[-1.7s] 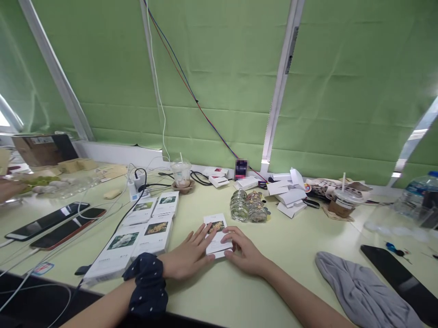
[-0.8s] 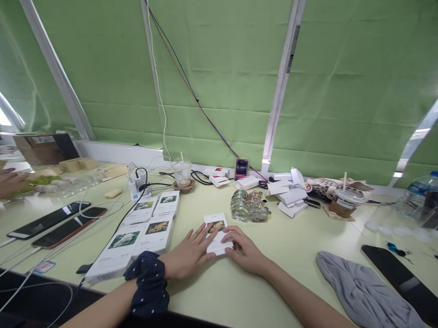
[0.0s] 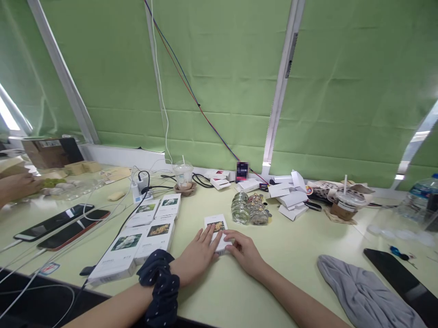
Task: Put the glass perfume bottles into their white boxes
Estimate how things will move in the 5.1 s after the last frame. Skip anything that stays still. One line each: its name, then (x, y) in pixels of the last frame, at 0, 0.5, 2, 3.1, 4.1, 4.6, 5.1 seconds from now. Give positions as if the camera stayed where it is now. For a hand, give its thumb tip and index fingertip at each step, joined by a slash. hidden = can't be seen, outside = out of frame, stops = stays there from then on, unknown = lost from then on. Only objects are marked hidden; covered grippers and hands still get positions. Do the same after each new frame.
white box with yellow flower picture: (218, 233) (188, 204) (185, 199) stops
white box with pink flower picture: (220, 183) (220, 183) (222, 183) (222, 231) stops
left hand: (218, 252)/(222, 234) (185, 218)/(197, 208) (218, 200)/(222, 200) (216, 275)/(223, 264) (220, 250)/(221, 224) (220, 247)/(221, 225) (220, 246)/(223, 225)

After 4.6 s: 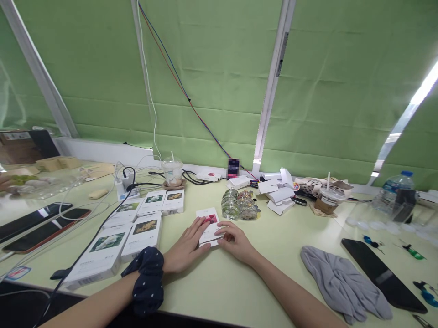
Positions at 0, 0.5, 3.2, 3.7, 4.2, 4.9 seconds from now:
white box with pink flower picture: (209, 227) (209, 226) hidden hidden hidden (169, 228)
white box with pink flower picture: (209, 175) (209, 175) (211, 173) (209, 174) (205, 178) (207, 244)
left hand: (209, 244)/(210, 222) (208, 243)/(212, 222) (210, 176)/(210, 171) (202, 177)/(206, 174) (206, 180)/(211, 175) (224, 280)/(239, 272)

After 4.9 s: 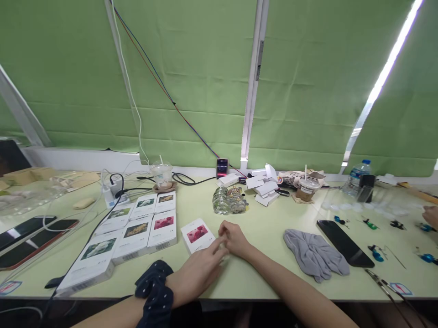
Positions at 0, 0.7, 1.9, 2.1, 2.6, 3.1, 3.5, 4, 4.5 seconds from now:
white box with pink flower picture: (199, 238) (206, 244) (209, 236) (208, 236) (206, 231) stops
left hand: (216, 266)/(230, 258) (198, 269)/(207, 234) (202, 272)/(212, 232) (204, 270)/(212, 233) (205, 259)/(208, 230) (206, 256)/(208, 230) (207, 254)/(208, 230) (208, 254)/(208, 231) (209, 250)/(209, 230)
right hand: (226, 238)/(220, 236) (220, 269)/(207, 241) (217, 256)/(208, 242) (217, 257)/(211, 241) (216, 255)/(220, 248) (216, 249)/(221, 246) (216, 248)/(221, 245) (217, 247)/(219, 244) (218, 245)/(221, 242)

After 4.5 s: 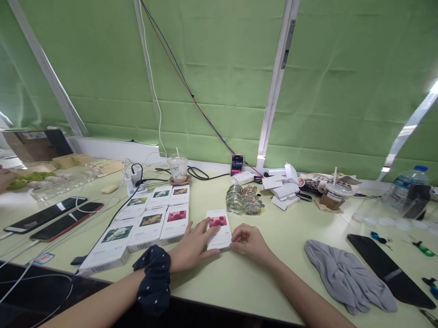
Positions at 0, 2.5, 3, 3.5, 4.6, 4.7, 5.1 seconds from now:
white box with pink flower picture: (219, 229) (196, 192) stops
white box with green flower picture: (242, 178) (251, 167) (254, 164) (251, 153) (231, 225) stops
left hand: (220, 250)/(221, 228) (242, 176)/(242, 176) (245, 168)/(242, 169) (226, 159)/(227, 159) (220, 212)/(221, 203) (221, 230)/(226, 215) (226, 245)/(233, 225)

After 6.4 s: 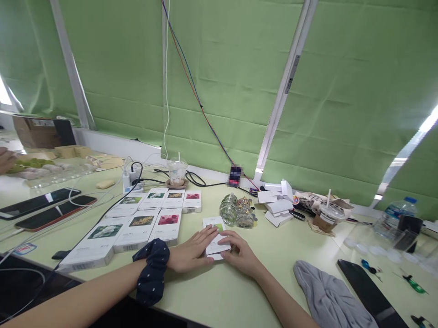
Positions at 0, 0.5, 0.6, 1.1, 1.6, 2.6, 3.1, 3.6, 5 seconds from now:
right hand: (222, 254)/(219, 246) (222, 255)/(219, 247) (222, 254)/(219, 247) (223, 255)/(219, 247) (222, 251)/(219, 247) (222, 252)/(219, 246) (227, 240)/(226, 234) (225, 246)/(225, 233) (221, 258)/(228, 241)

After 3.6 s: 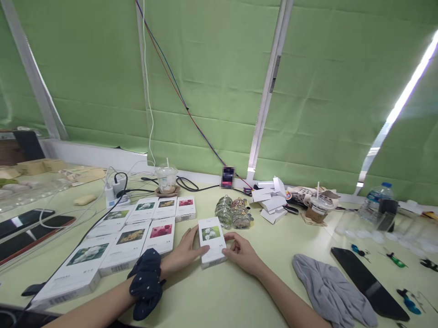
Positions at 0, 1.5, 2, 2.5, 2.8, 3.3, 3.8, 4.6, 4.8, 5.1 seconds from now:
plain white cardboard insert: (274, 204) (274, 204) (274, 204) (274, 204) (274, 204) (276, 203) (278, 202) (270, 215) (259, 224) (254, 238)
right hand: (224, 252)/(223, 238) (221, 264)/(227, 246) (221, 266)/(223, 258) (224, 264)/(218, 261) (264, 217)/(264, 213) unknown

